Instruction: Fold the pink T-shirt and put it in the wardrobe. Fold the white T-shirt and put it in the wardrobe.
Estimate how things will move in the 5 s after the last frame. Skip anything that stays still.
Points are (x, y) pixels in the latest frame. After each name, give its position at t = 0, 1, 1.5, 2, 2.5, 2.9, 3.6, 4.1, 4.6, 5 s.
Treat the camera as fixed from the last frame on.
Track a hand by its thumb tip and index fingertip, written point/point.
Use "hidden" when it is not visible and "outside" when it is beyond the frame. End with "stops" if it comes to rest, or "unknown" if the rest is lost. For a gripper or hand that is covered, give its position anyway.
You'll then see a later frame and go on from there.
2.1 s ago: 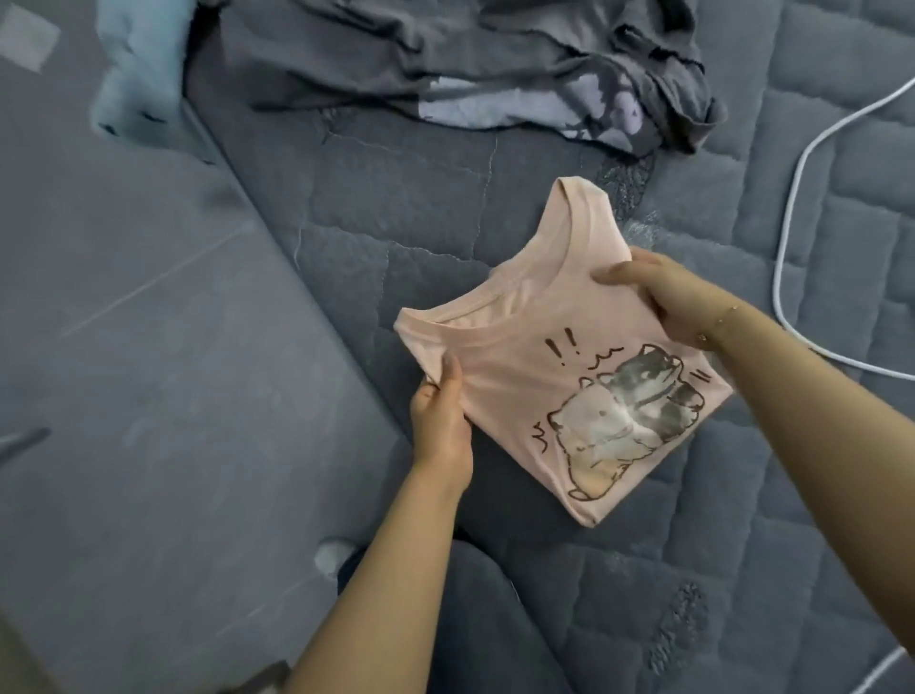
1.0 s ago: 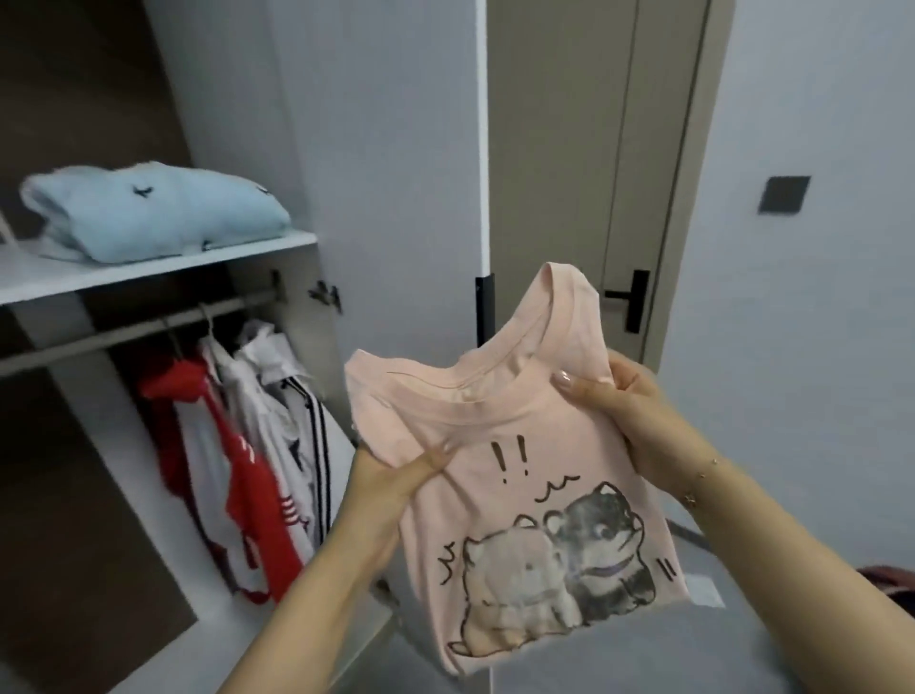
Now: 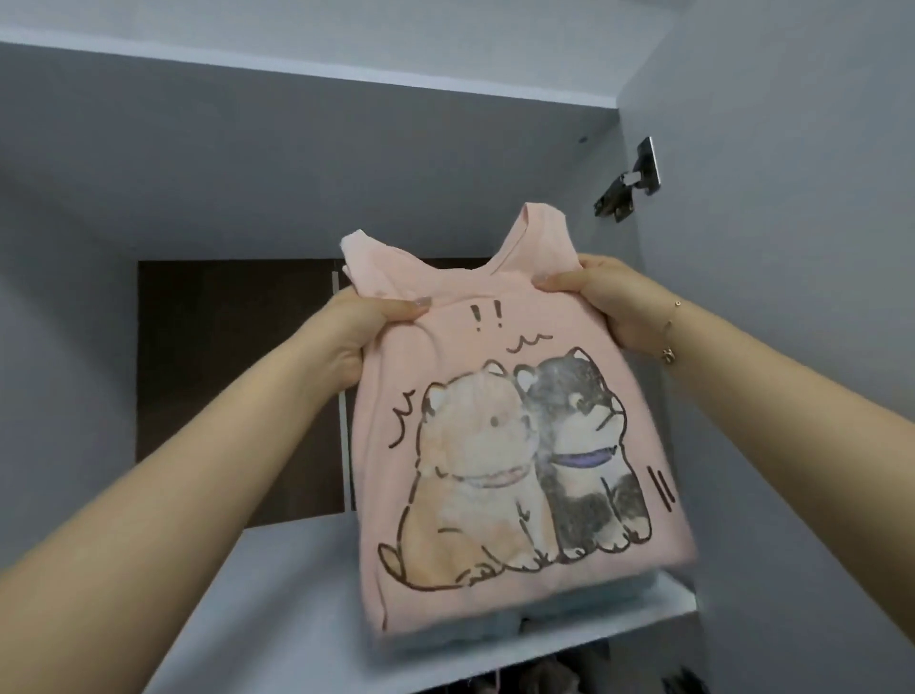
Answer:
pink T-shirt with dog print: (508, 436) hidden hidden (180, 640) (192, 636) (158, 668) hidden hidden hidden hidden

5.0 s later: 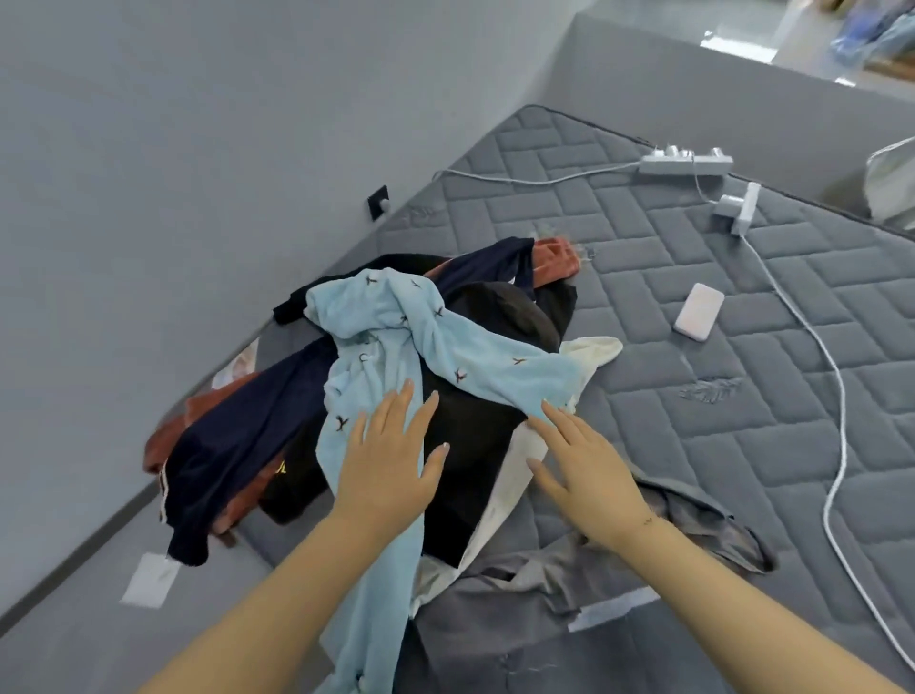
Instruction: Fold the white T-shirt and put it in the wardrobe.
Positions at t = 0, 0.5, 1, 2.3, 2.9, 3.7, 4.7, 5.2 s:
light blue fleece pants: (393, 358) (396, 345) (401, 363) (520, 413) (536, 441) (572, 475) (638, 496) (638, 496)
black garment with yellow lettering: (472, 415) (472, 415) (472, 415) (472, 415) (437, 413) (424, 408) (434, 422) (434, 422)
left hand: (444, 441)/(432, 386) (462, 350)/(465, 324) (409, 348)/(396, 326) (394, 431)/(388, 398) (428, 465)/(428, 450) (448, 467)/(475, 425) (512, 505)/(528, 483) (472, 495)/(474, 471)
right hand: (528, 458)/(529, 411) (493, 384)/(498, 387) (458, 393)/(458, 387) (517, 417)/(513, 402) (489, 530)/(489, 475) (519, 530)/(526, 495) (571, 493)/(560, 495) (551, 492)/(538, 476)

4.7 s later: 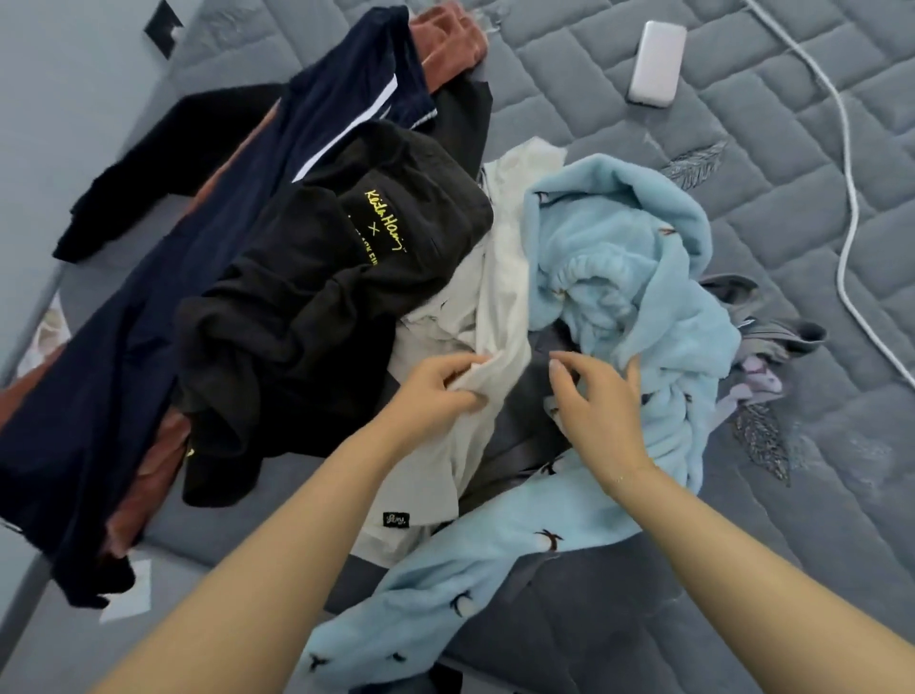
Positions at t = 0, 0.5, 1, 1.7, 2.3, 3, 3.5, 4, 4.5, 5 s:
white T-shirt with star print: (465, 358) (452, 402) hidden hidden hidden hidden hidden hidden hidden hidden
left hand: (480, 399)/(492, 364) (404, 425)/(400, 383) (687, 681)/(649, 541) unknown
right hand: (553, 359)/(539, 366) (527, 378)/(501, 359) outside unknown

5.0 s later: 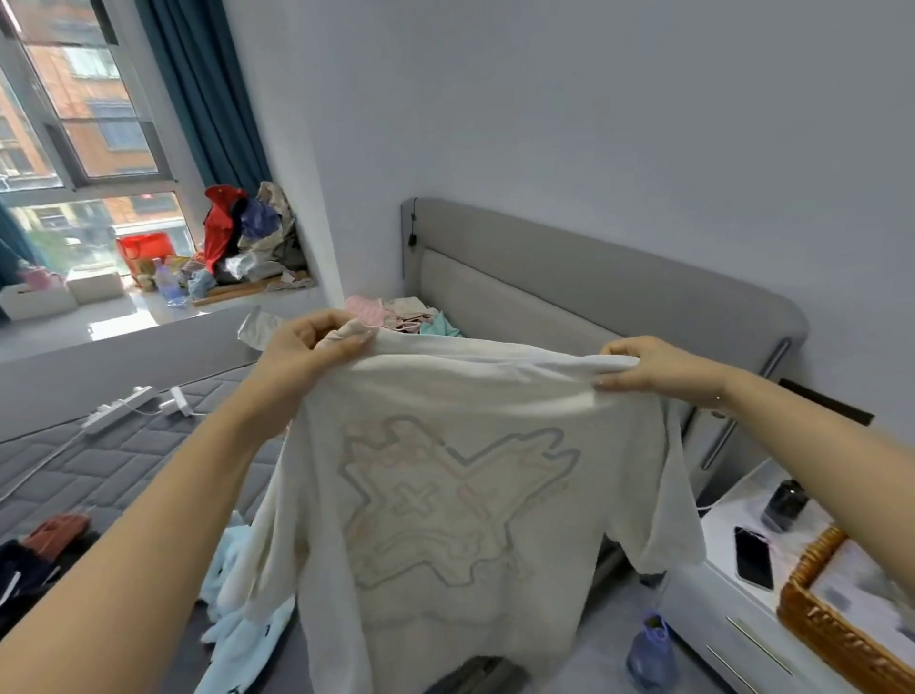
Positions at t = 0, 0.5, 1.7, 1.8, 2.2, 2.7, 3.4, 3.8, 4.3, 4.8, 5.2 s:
white T-shirt with star print: (457, 501) (495, 511) (430, 473) (430, 495) (437, 494) (439, 494) (449, 502) (452, 500) (454, 508) (446, 486) (443, 490)
left hand: (378, 337)/(374, 337) (400, 399)/(358, 414) (360, 534)/(369, 539) (358, 570)/(357, 578) (386, 597)/(394, 606) (416, 586)/(414, 597) (428, 617)/(428, 634) (421, 624)/(416, 636) (451, 633)/(450, 637) (378, 528)/(380, 526) (440, 567)/(444, 576)
right hand: (585, 380)/(602, 385) (608, 384)/(633, 384) (341, 434)/(332, 435) (345, 485)/(332, 482) (437, 531)/(426, 533) (496, 507)/(496, 516) (557, 497)/(557, 503) (561, 484)/(567, 493) (564, 506)/(566, 508) (538, 444)/(534, 447) (544, 480)/(546, 489)

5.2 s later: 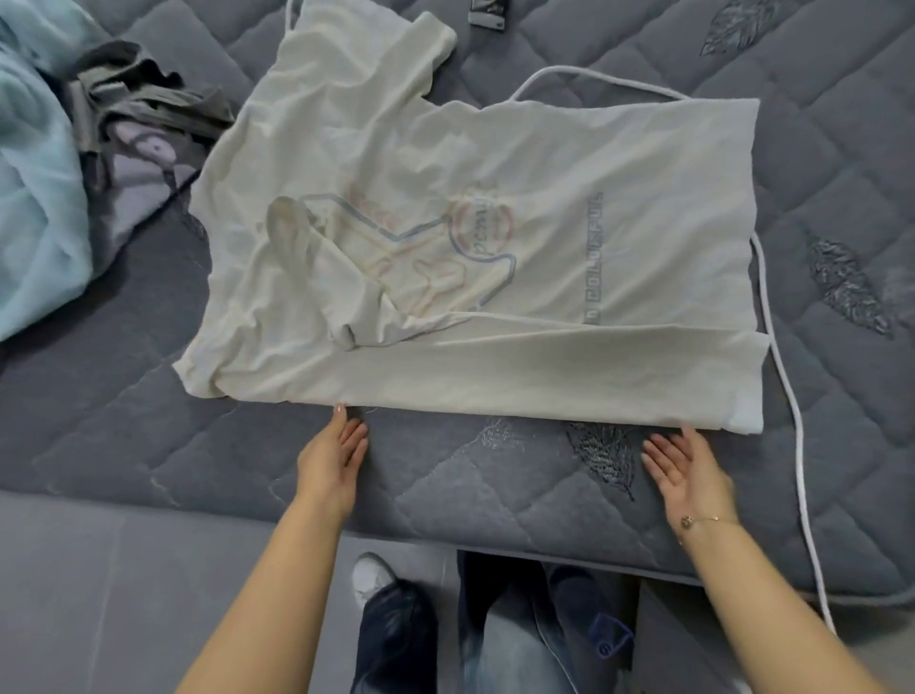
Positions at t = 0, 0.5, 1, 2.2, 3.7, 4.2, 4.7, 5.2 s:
white T-shirt with star print: (479, 265) (487, 276) (483, 299) (435, 286) (434, 288) (452, 288) (478, 270) (500, 286)
left hand: (347, 405)/(357, 410) (341, 399)/(336, 398) (236, 399)/(253, 395) (302, 263)/(280, 281) (234, 428)/(244, 411) (327, 383)/(320, 335) (450, 227)/(455, 204) (511, 163)/(492, 155)
right hand: (680, 425)/(665, 432) (755, 410)/(741, 411) (549, 433)/(545, 428) (326, 378)/(374, 372) (410, 427)/(392, 404) (400, 402)/(409, 352) (601, 263)/(591, 240) (684, 176)/(701, 152)

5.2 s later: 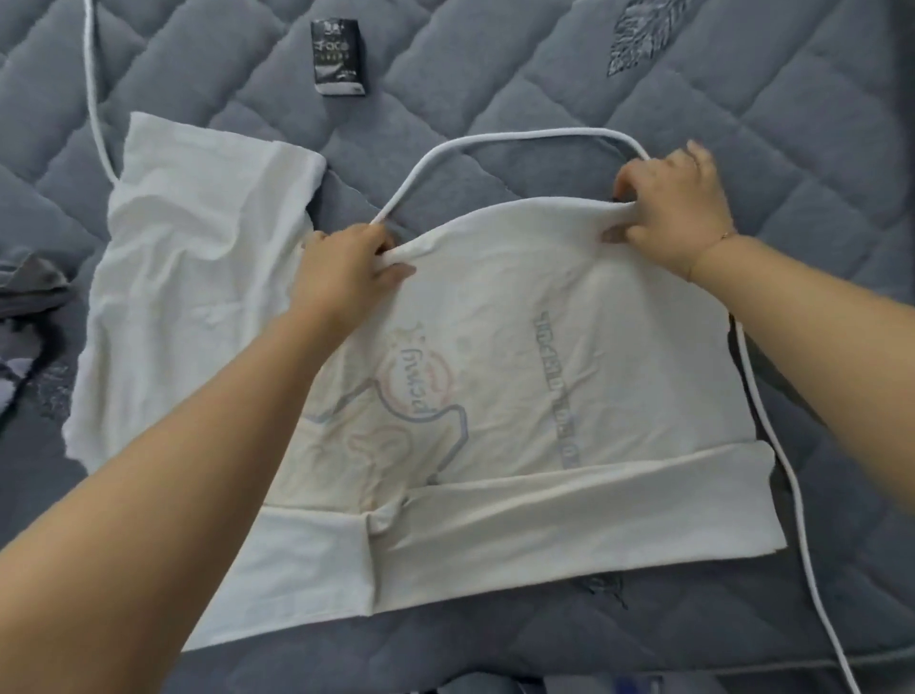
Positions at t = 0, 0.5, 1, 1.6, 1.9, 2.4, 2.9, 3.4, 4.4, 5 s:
white T-shirt with star print: (429, 408) (426, 470) (402, 477) (337, 501) (334, 521) (358, 511) (358, 501) (419, 487) (432, 490) (492, 487)
left hand: (409, 261)/(385, 258) (420, 467)/(423, 466) (279, 345)/(291, 324) (122, 309)/(129, 334) (76, 572)/(88, 594) (105, 468)/(81, 421) (98, 422)/(85, 413) (330, 507)/(317, 446) (317, 532)/(334, 480) (666, 372)/(650, 326)
right hand: (616, 226)/(630, 194) (766, 425)/(729, 404) (561, 407)/(548, 406) (301, 316)/(313, 301) (236, 527)/(248, 491) (326, 430)/(338, 402) (281, 503)/(264, 461) (466, 494)/(458, 479) (710, 477)/(715, 469) (728, 535)/(731, 532)

